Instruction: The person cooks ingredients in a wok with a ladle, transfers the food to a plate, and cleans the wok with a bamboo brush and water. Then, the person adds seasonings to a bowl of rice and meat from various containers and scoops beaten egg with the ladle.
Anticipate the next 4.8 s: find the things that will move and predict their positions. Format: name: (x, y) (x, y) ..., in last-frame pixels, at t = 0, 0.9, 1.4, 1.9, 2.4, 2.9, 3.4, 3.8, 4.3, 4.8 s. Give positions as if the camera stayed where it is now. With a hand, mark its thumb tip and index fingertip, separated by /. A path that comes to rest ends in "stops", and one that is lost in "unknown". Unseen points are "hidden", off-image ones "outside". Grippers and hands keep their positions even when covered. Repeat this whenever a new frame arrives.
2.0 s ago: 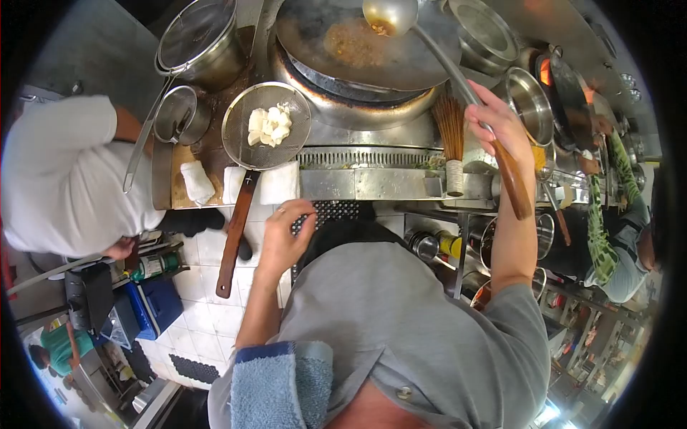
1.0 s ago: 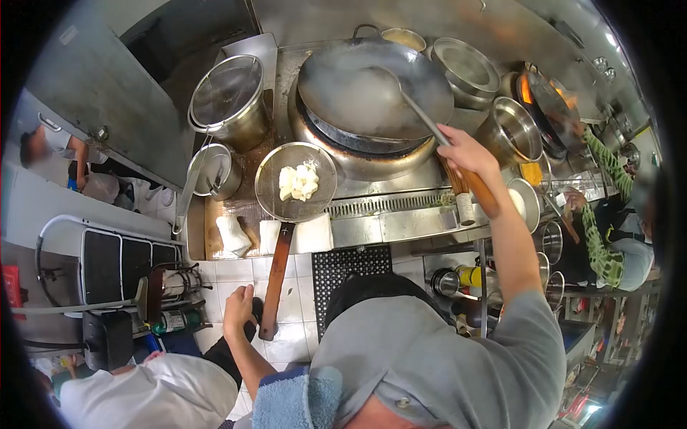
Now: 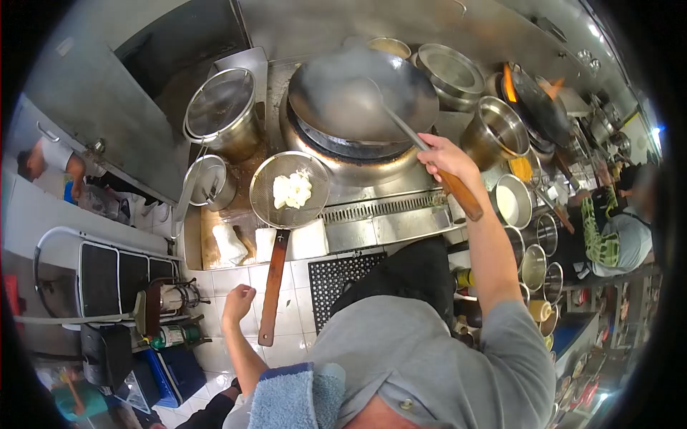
steel ladle with wooden handle: (409, 131) (439, 135) (425, 162) (337, 238) (316, 282) (351, 257) (434, 131) (428, 119) (432, 114) (537, 157)
mesh strainer with wooden handle: (287, 210) (289, 211) (286, 218) (278, 237) (281, 233) (267, 232) (279, 199) (292, 203) (289, 196) (289, 196)
white food pieces: (292, 190) (291, 190) (282, 188) (280, 210) (287, 204) (293, 166) (386, 92) (363, 112) stops
left hand: (253, 290)/(250, 290) (302, 284)/(304, 286) (317, 309)/(321, 303) (285, 329)/(289, 324) (282, 317)/(281, 319) (279, 315)/(278, 317) (310, 276)/(307, 278) (312, 283)/(310, 287) (235, 236)/(216, 235) (215, 233)/(221, 228)
right hand: (419, 157)/(414, 138) (448, 169)/(448, 137) (454, 200)/(435, 180) (358, 304)/(364, 260) (335, 301)/(336, 299) (400, 269)/(362, 270) (441, 152)/(432, 139) (437, 155)/(440, 124) (445, 153)/(437, 138) (535, 171)/(535, 168)

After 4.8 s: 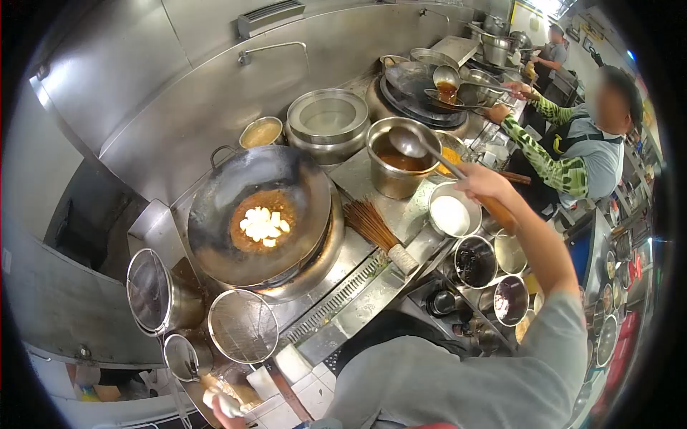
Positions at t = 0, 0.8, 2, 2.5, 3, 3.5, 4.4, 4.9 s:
steel ladle with wooden handle: (451, 168) (346, 197) (374, 273) (419, 296) (379, 294) (369, 258) (349, 253) (347, 265)
large black wok: (260, 217) (260, 217) (260, 217) (260, 217) (260, 217) (262, 246) (256, 220) (256, 213)
rolled white cloth: (223, 402) (324, 374) hidden hidden (259, 318) (259, 339) (281, 282) (282, 278)
white food pieces: (263, 225) (263, 225) (263, 225) (263, 225) (263, 225) (278, 263) (256, 225) (259, 223)
left hand: (216, 397)/(218, 388) (312, 377)/(317, 345) (325, 265)/(333, 266) (290, 303)/(301, 302) (252, 304)/(256, 304) (257, 326)/(259, 325) (271, 266)/(281, 270) (272, 265)/(283, 265)
right hand: (456, 188)/(455, 179) (404, 241)/(380, 201) (386, 317)/(391, 295) (431, 336)/(413, 305) (409, 334)/(392, 305) (401, 310)/(390, 275) (367, 301)/(366, 273) (368, 315)/(368, 285)

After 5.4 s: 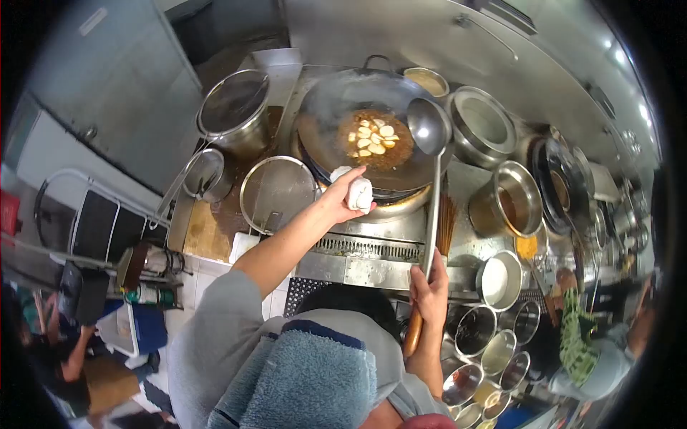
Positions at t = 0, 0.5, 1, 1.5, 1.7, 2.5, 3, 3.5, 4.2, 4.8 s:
steel ladle with wooden handle: (434, 218) (447, 212) (453, 210) (401, 294) (382, 357) outside outside (234, 422) outside outside
large black wok: (370, 131) (371, 136) (373, 130) (375, 160) (367, 214) (301, 422) (287, 428) (298, 419) outside outside
rolled white cloth: (356, 190) (357, 190) (358, 194) (307, 229) (273, 268) (217, 383) (222, 385) (242, 384) outside outside
white food pieces: (372, 137) (370, 142) (378, 134) (370, 165) (359, 223) (290, 419) (277, 419) (291, 403) outside outside
left hand: (365, 169)/(362, 178) (368, 175)/(364, 181) (368, 185)/(368, 188) (318, 226)/(320, 226) (277, 266)/(285, 272) (223, 388)/(220, 387) (225, 393)/(226, 392) (244, 391)/(245, 391) outside outside
right hand: (414, 270)/(428, 246) (447, 250)/(445, 233) (445, 263)/(448, 240) (360, 345)/(384, 318) (341, 391)/(369, 367) outside outside (209, 423)/(220, 419) outside outside

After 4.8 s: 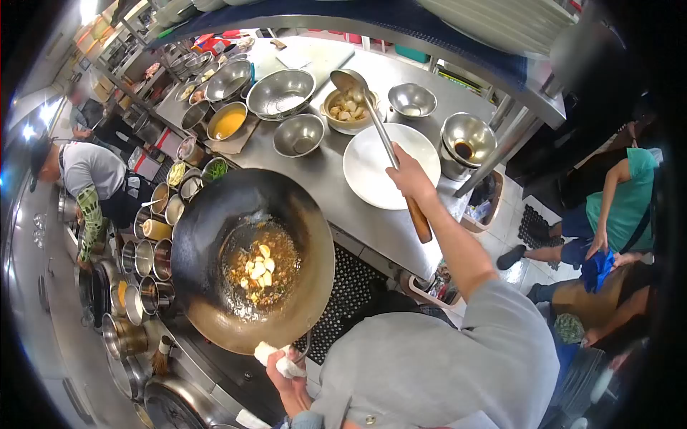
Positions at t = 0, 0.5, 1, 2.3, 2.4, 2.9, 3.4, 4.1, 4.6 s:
steel ladle with wooden handle: (383, 137) (365, 180) hidden (259, 370) (266, 349) (286, 390) (338, 236) (390, 138) (395, 146)
large black wok: (253, 261) (250, 297) (224, 359) (222, 369) (223, 372) (250, 359) (240, 270) (253, 263) (253, 314)
rolled white cloth: (279, 361) (278, 382) (277, 399) (277, 412) (280, 413) (292, 398) (279, 360) (282, 362) (288, 393)
left hand: (279, 351)/(282, 347) (271, 365)/(281, 365) (276, 394)/(276, 391) (277, 407)/(277, 404) (279, 408)/(279, 405) (288, 392)/(290, 390) (275, 351)/(280, 351) (279, 353)/(287, 354) (285, 386)/(291, 384)
right hand: (390, 171)/(397, 146) (371, 194)/(368, 192) (291, 351)/(274, 361) (308, 385)/(278, 366) (301, 368)/(277, 345) (315, 390)/(307, 390) (400, 262)/(370, 250) (398, 172)/(402, 142) (404, 157)/(394, 147)

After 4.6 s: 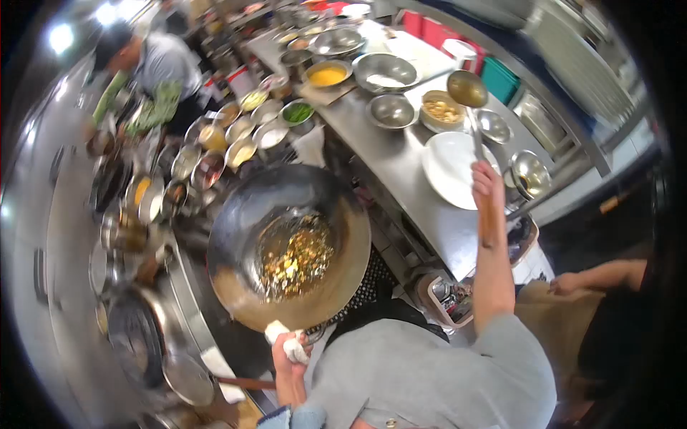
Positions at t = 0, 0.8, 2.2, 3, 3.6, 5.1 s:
steel ladle with wooden handle: (479, 150) (316, 317) (332, 338) (488, 175) (473, 147) (315, 321)
large black wok: (290, 247) (256, 306) (306, 291) (324, 231) (293, 253) (266, 301)
rolled white cloth: (288, 342) (278, 371) (292, 361) (296, 332) (286, 346) (275, 360)
left hand: (288, 333)/(295, 334) (280, 364)/(283, 362) (295, 353)/(296, 352) (298, 320)/(309, 328) (289, 338)/(290, 334) (278, 352)/(279, 351)
right hand: (484, 161)/(476, 152) (345, 350)/(334, 319) (365, 352)/(349, 340) (499, 189)/(498, 187) (468, 167)/(477, 149) (342, 337)/(332, 319)

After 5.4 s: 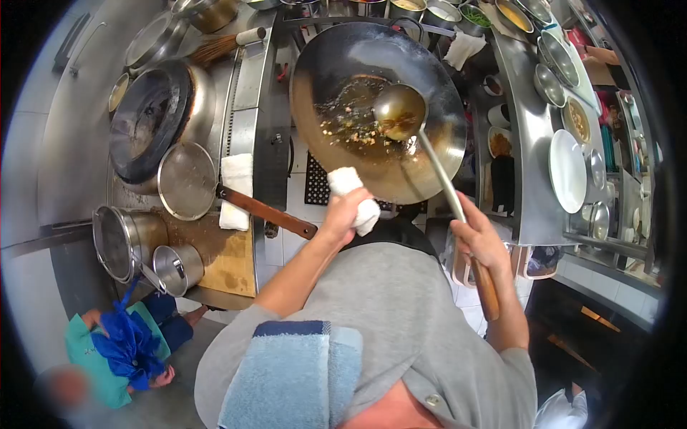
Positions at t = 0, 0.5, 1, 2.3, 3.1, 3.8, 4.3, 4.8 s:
steel ladle with wooden handle: (445, 184) (466, 186) (413, 201) (594, 171) (586, 161) outside (153, 76) (186, 30)
large black wok: (378, 113) (392, 128) (396, 130) (502, 78) (211, 59) (119, 94) (133, 81) (172, 30)
rolled white cloth: (355, 199) (345, 203) (363, 196) (374, 168) (187, 188) (167, 123) (161, 126) (303, 98)
left hand: (367, 190)/(367, 189) (358, 196)/(357, 195) (374, 189)/(374, 189) (383, 158)/(386, 162) (182, 169)/(189, 175) (153, 125)/(156, 124) (145, 125)/(154, 119) (311, 88)/(309, 90)
right hand: (454, 226)/(455, 194) (477, 226)/(476, 197) (449, 237)/(430, 217) (599, 213)/(598, 192) (572, 173)/(586, 170) (445, 18)/(422, 16) (175, 83)/(175, 83) (323, 3)/(322, 3)

